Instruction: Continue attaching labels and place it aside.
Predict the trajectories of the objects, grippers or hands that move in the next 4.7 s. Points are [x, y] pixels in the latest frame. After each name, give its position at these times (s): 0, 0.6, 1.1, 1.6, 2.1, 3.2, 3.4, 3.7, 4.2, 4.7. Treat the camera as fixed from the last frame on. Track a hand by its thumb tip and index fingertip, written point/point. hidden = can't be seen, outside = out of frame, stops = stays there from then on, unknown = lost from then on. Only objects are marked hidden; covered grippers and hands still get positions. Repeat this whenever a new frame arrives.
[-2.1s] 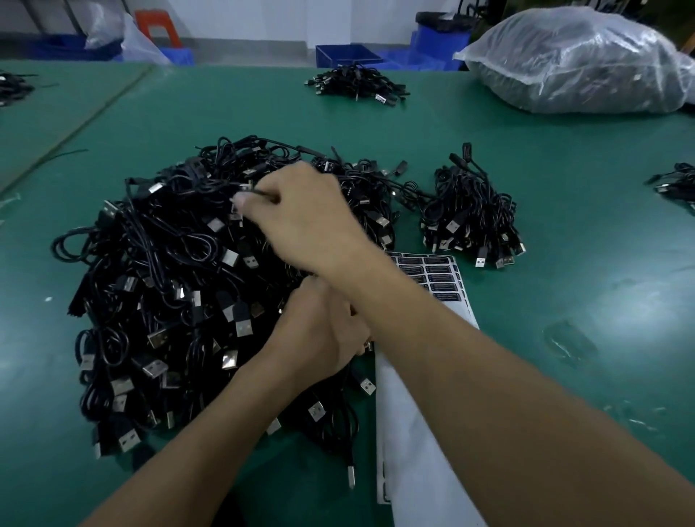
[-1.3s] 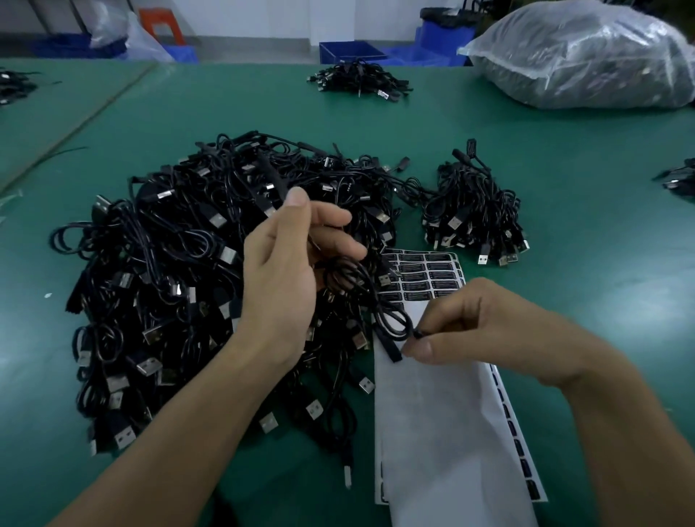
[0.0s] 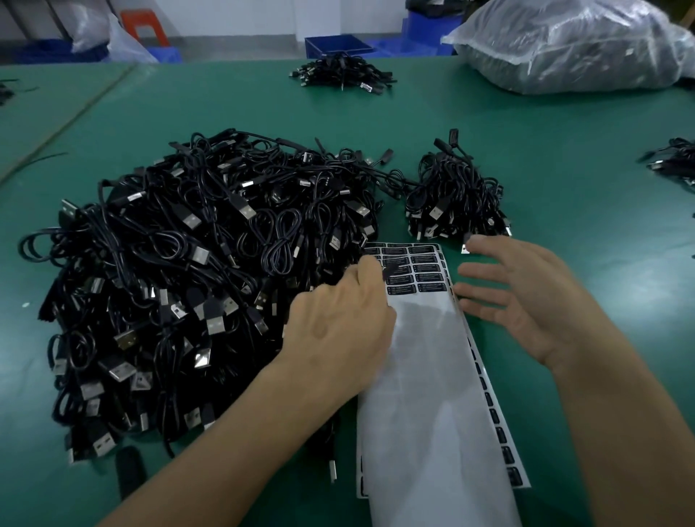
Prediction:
black coiled USB cable: [382, 272] [385, 277] [379, 269] [375, 266] [372, 264] [363, 260] [363, 262] [365, 265] [361, 263] [365, 268]
white sheet with black labels: [429, 380] [422, 382] [423, 378] [422, 376] [415, 374] [403, 380] [396, 382] [397, 385] [404, 382] [404, 386]
left hand: [374, 292]/[364, 286] [418, 316]/[372, 299] [413, 308]/[369, 296] [410, 298]/[379, 291] [408, 302]/[364, 295] [401, 314]/[358, 292] [401, 313]/[382, 289] [406, 313]/[355, 292] [391, 311]/[348, 297] [392, 312]/[351, 299]
right hand: [470, 235]/[463, 237] [438, 278]/[455, 253] [420, 297]/[418, 296] [407, 284]/[409, 276] [410, 297]/[403, 285] [396, 307]/[396, 289] [402, 308]/[404, 302] [402, 305]/[399, 304] [405, 302]/[400, 296] [406, 303]/[400, 305]

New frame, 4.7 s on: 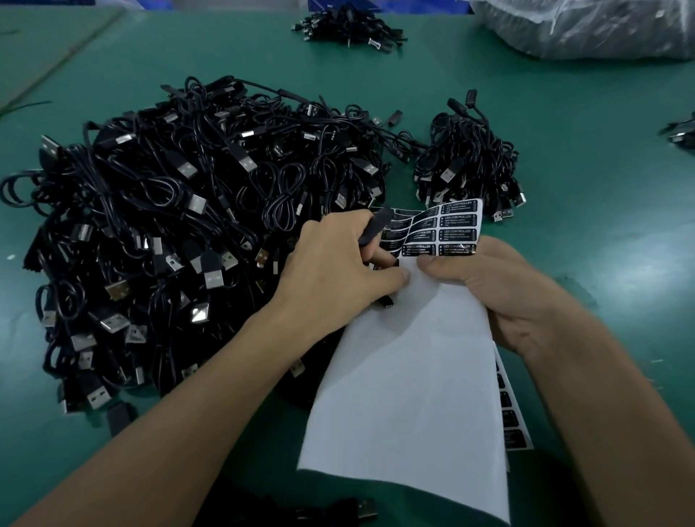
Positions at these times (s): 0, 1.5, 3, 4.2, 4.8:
black coiled USB cable: [374, 227] [372, 225] [362, 217] [353, 214] [313, 325]
white sheet with black labels: [415, 346] [420, 344] [447, 344] [424, 351] [430, 347]
left hand: [399, 275]/[357, 259] [403, 272]/[358, 257] [375, 265]/[343, 253] [388, 245]/[343, 245] [366, 198]/[400, 218]
right hand: [414, 268]/[407, 270] [413, 272]/[401, 260] [437, 257]/[443, 245] [401, 249]/[395, 253] [411, 227]/[406, 226]

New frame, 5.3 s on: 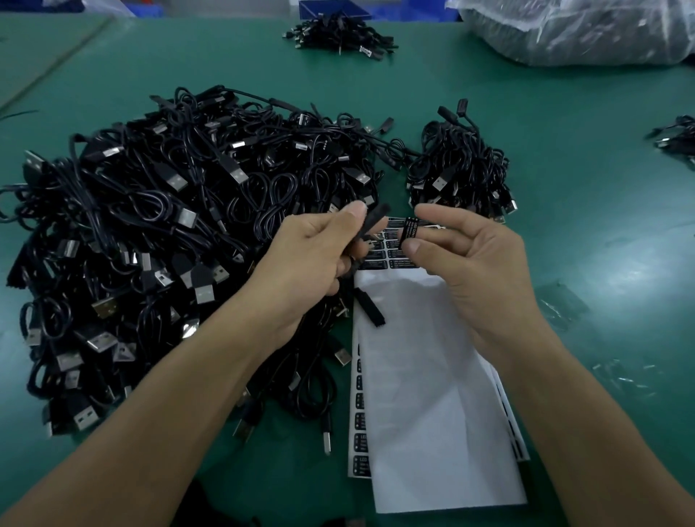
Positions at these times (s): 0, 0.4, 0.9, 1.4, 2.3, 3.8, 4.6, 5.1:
left hand: [358, 203]/[383, 228] [369, 242]/[381, 229] [373, 250]/[389, 245] [386, 243]/[388, 254] [384, 237]/[385, 233] [391, 255]/[393, 244] [386, 270]/[393, 252] [391, 280]/[397, 260]
right hand: [403, 244]/[417, 207] [405, 240]/[409, 220] [397, 250]/[398, 222] [386, 267]/[397, 202] [398, 235]/[400, 246] [404, 233]/[401, 244] [398, 246]/[399, 260] [400, 245]/[399, 260]

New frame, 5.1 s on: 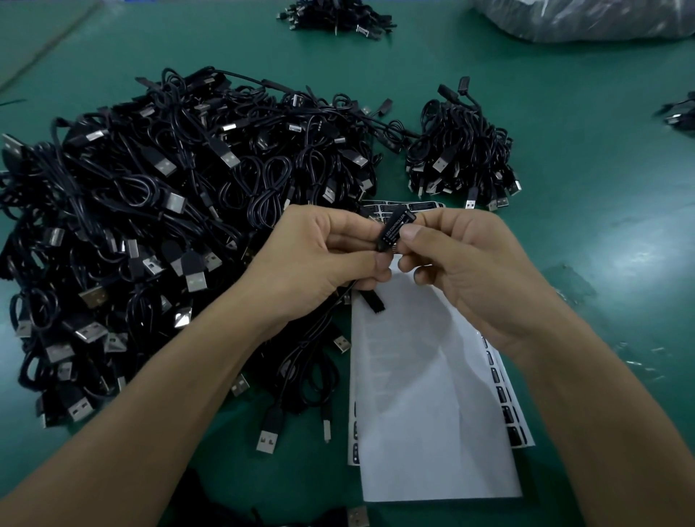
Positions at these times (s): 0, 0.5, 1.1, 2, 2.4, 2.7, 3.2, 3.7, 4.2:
left hand: [389, 265]/[395, 244] [389, 268]/[393, 247] [387, 270]/[389, 250] [388, 271]/[389, 250] [390, 271]/[392, 252] [392, 270]/[394, 251] [390, 272]/[393, 251] [386, 241]/[395, 246] [383, 245]/[390, 248]

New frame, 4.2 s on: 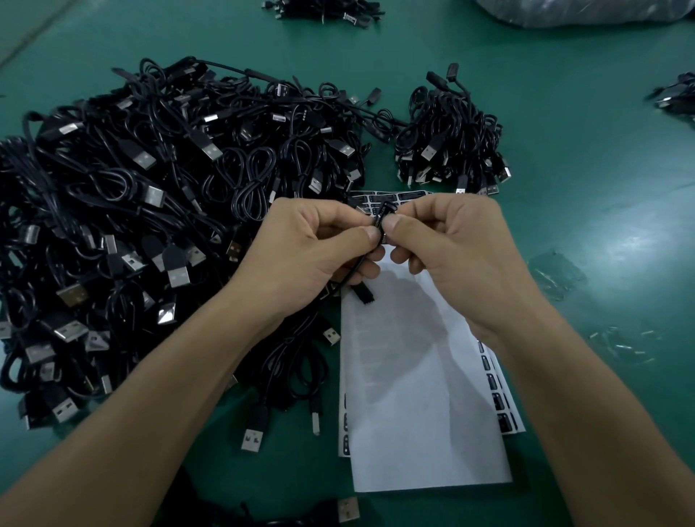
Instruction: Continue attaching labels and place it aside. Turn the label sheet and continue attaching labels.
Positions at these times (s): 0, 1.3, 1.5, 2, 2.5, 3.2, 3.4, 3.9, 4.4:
black coiled USB cable: [291, 339] [282, 347] [279, 349] [280, 346] [294, 321] [296, 297] [301, 288] [468, 146] [456, 125]
white sheet with black labels: [410, 335] [410, 335] [410, 335] [410, 335] [410, 335] [410, 335] [410, 335] [410, 335] [395, 322]
left hand: [370, 235]/[378, 239] [376, 242]/[382, 241] [390, 239]/[382, 243] [376, 229]/[385, 244] [360, 195]/[365, 208] [285, 150]/[292, 181] [252, 131]/[259, 168] [285, 142]/[309, 167] [347, 171]/[349, 193]
right hand: [384, 218]/[383, 228] [369, 214]/[383, 214] [386, 201]/[385, 225] [381, 203]/[381, 229] [364, 199]/[358, 214] [279, 307]/[299, 267] [290, 296]/[293, 274] [461, 112]/[465, 81] [460, 94]/[462, 112]

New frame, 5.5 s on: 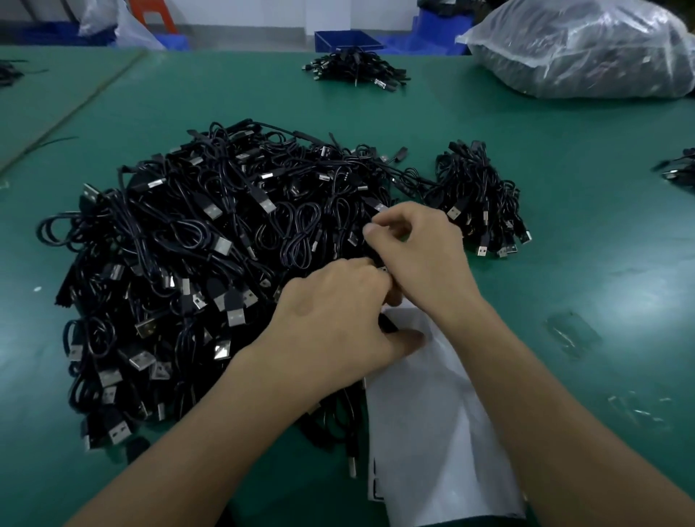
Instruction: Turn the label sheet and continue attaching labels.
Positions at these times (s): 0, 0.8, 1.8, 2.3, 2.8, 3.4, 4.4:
black coiled USB cable: [301, 235] [302, 236] [400, 280] [429, 292] [372, 326] [345, 354] [341, 420]
left hand: [430, 323]/[395, 305] [304, 240]/[291, 221] [416, 268]/[430, 261] [462, 344]/[412, 313] [342, 181]/[374, 213] [408, 261]/[427, 257] [396, 287]/[410, 279]
right hand: [371, 223]/[368, 221] [406, 280]/[401, 262] [436, 243]/[404, 244] [424, 258]/[425, 221] [367, 314]/[360, 296] [428, 279]/[439, 257] [471, 253]/[455, 257]

